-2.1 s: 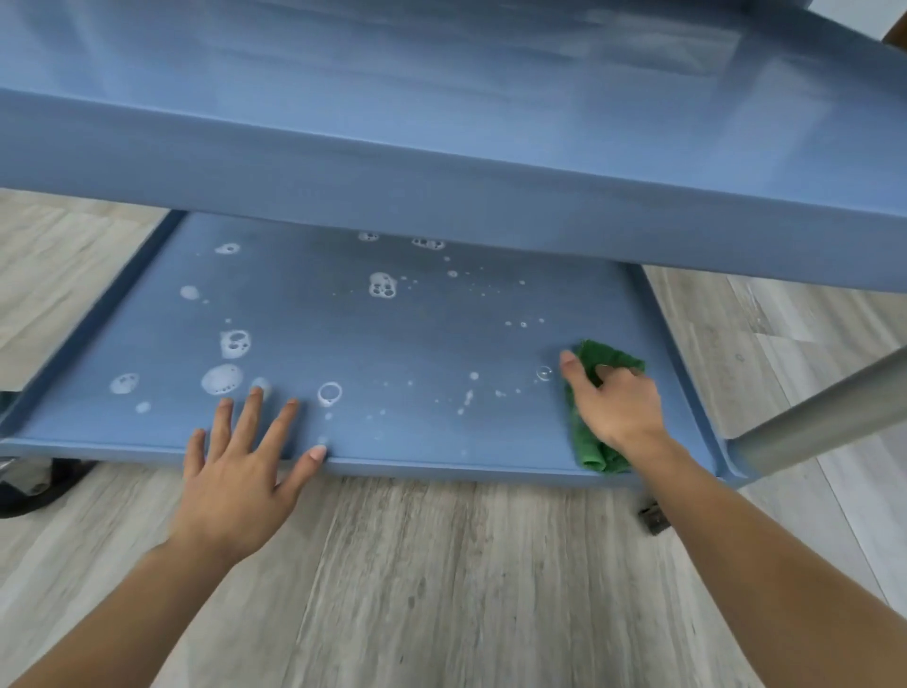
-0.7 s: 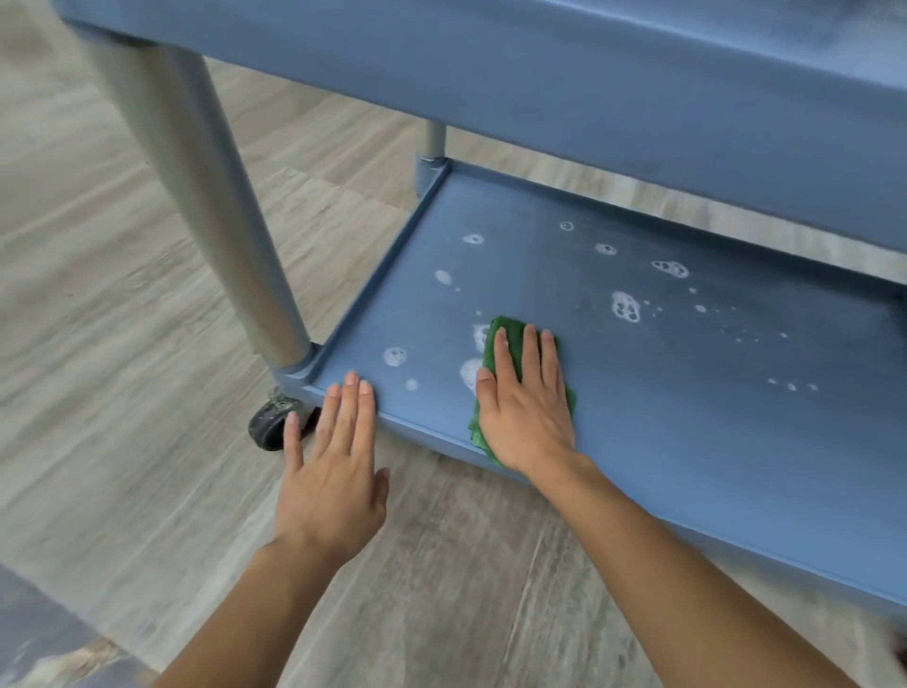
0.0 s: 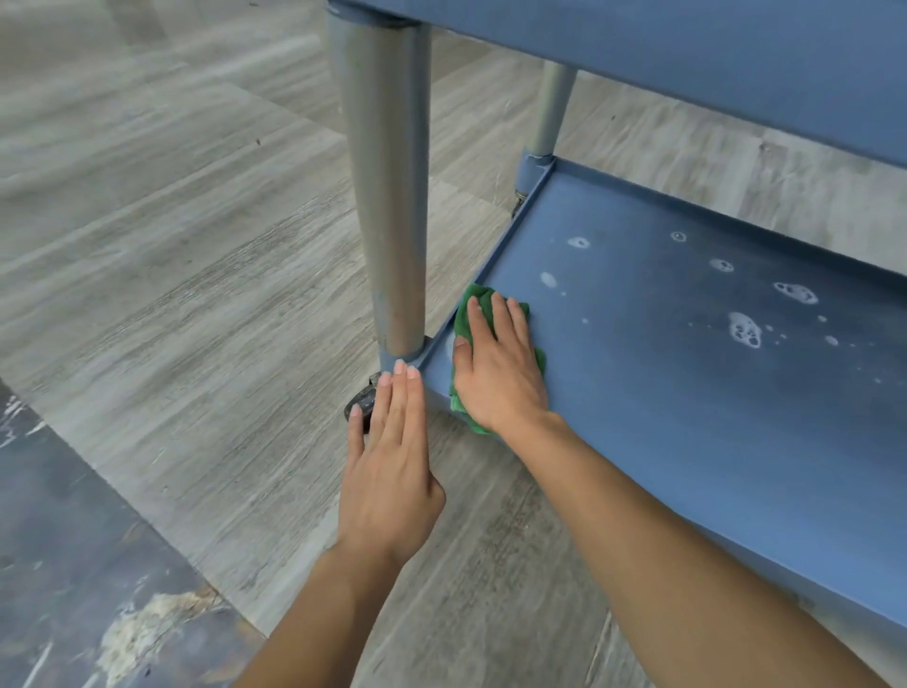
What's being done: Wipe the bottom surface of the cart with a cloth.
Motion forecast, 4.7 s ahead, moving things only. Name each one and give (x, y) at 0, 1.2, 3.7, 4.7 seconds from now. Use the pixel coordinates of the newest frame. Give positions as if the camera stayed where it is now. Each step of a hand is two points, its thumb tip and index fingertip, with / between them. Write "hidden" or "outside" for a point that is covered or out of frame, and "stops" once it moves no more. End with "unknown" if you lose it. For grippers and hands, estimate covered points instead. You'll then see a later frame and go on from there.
green cloth: (490, 355) outside (566, 295) outside
left hand: (400, 468)/(403, 368) (741, 510)/(701, 431) (804, 484)/(739, 446) (769, 466)/(734, 383)
right hand: (465, 335)/(482, 296) outside (573, 287)/(569, 255) outside

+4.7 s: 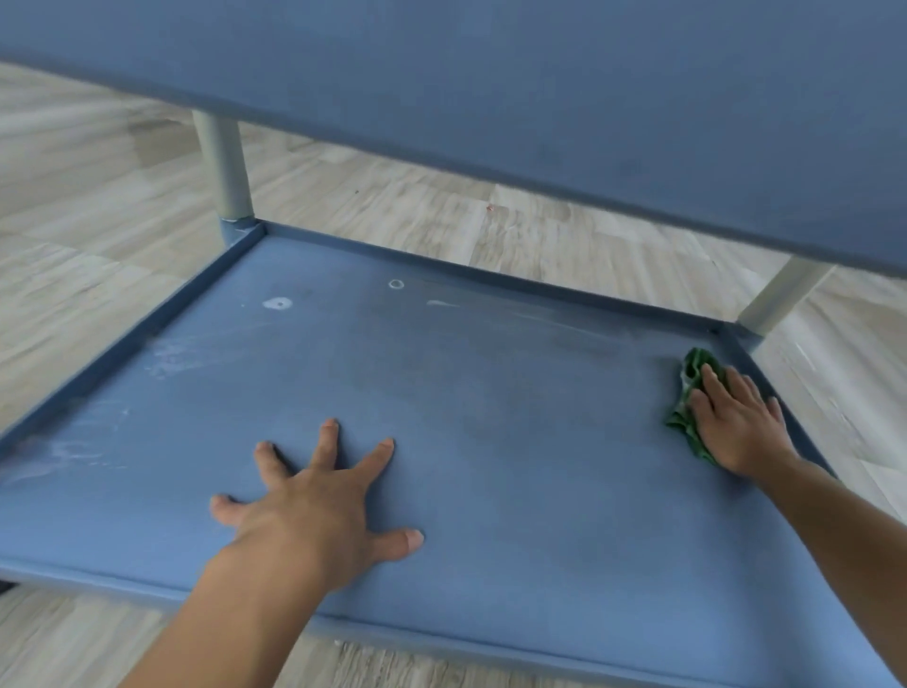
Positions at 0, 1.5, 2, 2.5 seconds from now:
green cloth: (701, 401) (480, 307) (296, 302) hidden
right hand: (698, 392)/(707, 368) (468, 294)/(478, 275) (284, 291)/(280, 265) unknown

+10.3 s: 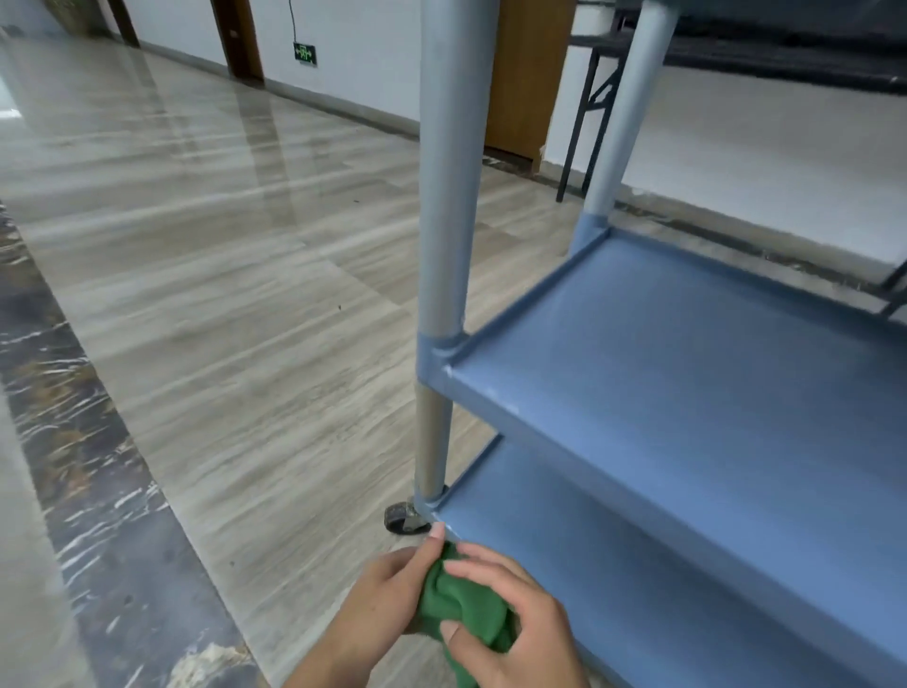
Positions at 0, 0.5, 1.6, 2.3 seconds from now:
green cloth: (465, 603) hidden outside outside

